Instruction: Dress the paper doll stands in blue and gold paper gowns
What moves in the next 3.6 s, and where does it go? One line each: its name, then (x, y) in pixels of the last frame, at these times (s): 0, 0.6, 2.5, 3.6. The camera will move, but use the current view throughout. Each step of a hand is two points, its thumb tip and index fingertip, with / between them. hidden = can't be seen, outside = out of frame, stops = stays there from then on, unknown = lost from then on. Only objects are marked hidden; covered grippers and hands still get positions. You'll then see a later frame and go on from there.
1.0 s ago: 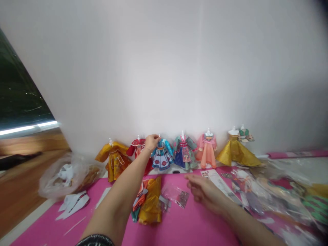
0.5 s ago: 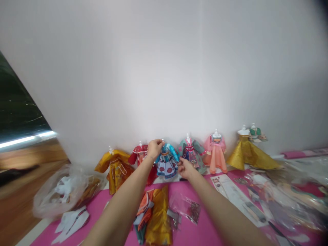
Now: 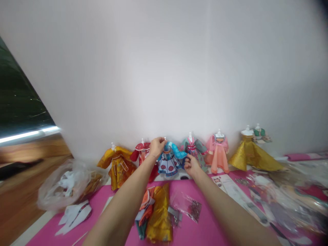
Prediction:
right hand: (186, 152)/(185, 153) (202, 171)/(199, 174) unknown

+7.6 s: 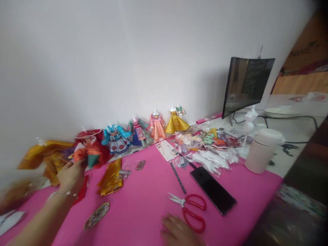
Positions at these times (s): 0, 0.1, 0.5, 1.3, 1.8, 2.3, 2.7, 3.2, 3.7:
orange doll jacket with purple cuffs: hidden hidden (138, 211) outside outside outside outside outside hidden
green and orange doll skirt: hidden hidden (128, 234) (118, 242) stops
small purple and gray fabric piece: hidden hidden (143, 214) outside outside outside outside outside (165, 245)
right hand: (161, 235)/(158, 225) (166, 236)/(161, 230) outside/(160, 234) outside/(163, 238) outside (179, 232)/(172, 232) (166, 238)/(165, 226) (176, 238)/(170, 240) (178, 231)/(169, 229)

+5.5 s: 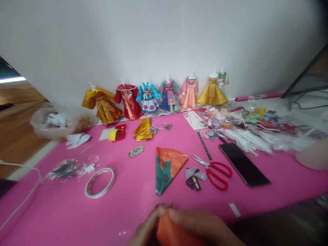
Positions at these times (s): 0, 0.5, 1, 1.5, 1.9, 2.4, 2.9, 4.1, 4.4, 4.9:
orange doll jacket with purple cuffs: hidden (160, 228) (167, 233) (180, 220) (185, 222) (172, 220) (162, 203) (162, 210) (158, 215) (149, 216)

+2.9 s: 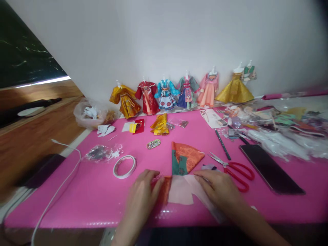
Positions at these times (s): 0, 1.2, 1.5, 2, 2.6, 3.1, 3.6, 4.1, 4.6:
orange doll jacket with purple cuffs: (179, 189) (180, 195) (178, 197) (169, 197) (165, 195) (142, 191) stops
green and orange doll skirt: (184, 158) (184, 158) (184, 158) (184, 158) (180, 159) (185, 156) (165, 180) (176, 197) (173, 190)
left hand: (161, 177)/(161, 176) (162, 182)/(161, 186) (163, 178)/(157, 187) (151, 177)/(147, 185) (164, 199)/(167, 182) (162, 178)/(164, 179) (163, 176)/(165, 174) (173, 184)/(175, 193) (179, 183)/(178, 187)
right hand: (200, 177)/(192, 178) (192, 186)/(191, 187) (190, 189)/(187, 178) (181, 188)/(173, 174) (187, 166)/(182, 167) (183, 141)/(186, 144) (176, 204)/(168, 204) (179, 180)/(182, 189) (176, 194)/(178, 186)

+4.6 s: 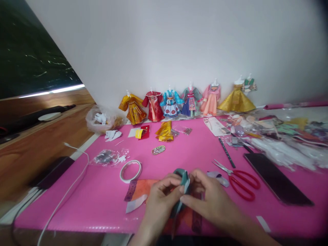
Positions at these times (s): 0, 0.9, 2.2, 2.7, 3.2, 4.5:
green and orange doll skirt: (180, 193) (187, 198) (187, 198) (205, 133) (194, 135) (197, 138)
red-handled scissors: (234, 176) (234, 176) (234, 176) (234, 176) (234, 176) (227, 172)
left hand: (187, 186)/(185, 190) (178, 180)/(171, 187) (176, 191)/(175, 178) (173, 192)/(174, 181) (173, 190)/(174, 180) (176, 195)/(173, 180)
right hand: (183, 198)/(185, 190) (198, 172)/(199, 181) (188, 197)/(193, 198) (206, 124)/(206, 123) (193, 141)/(193, 137) (226, 172)/(226, 171)

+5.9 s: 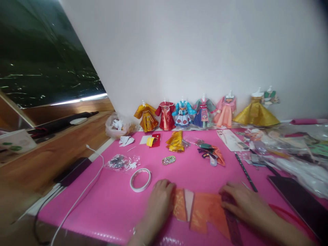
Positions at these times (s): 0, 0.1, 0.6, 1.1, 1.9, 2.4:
orange doll jacket with purple cuffs: (197, 208) (196, 208) (200, 194) (210, 210) (203, 197) (204, 194)
left hand: (170, 193)/(177, 188) (169, 194)/(174, 193) (170, 190)/(169, 194) (177, 195)/(175, 202) (197, 208)/(200, 214) (200, 208)/(202, 214)
right hand: (224, 200)/(222, 198) (225, 199)/(226, 205) (238, 187)/(240, 197) (242, 184)/(239, 182) (219, 214)/(221, 219) (222, 202)/(223, 207)

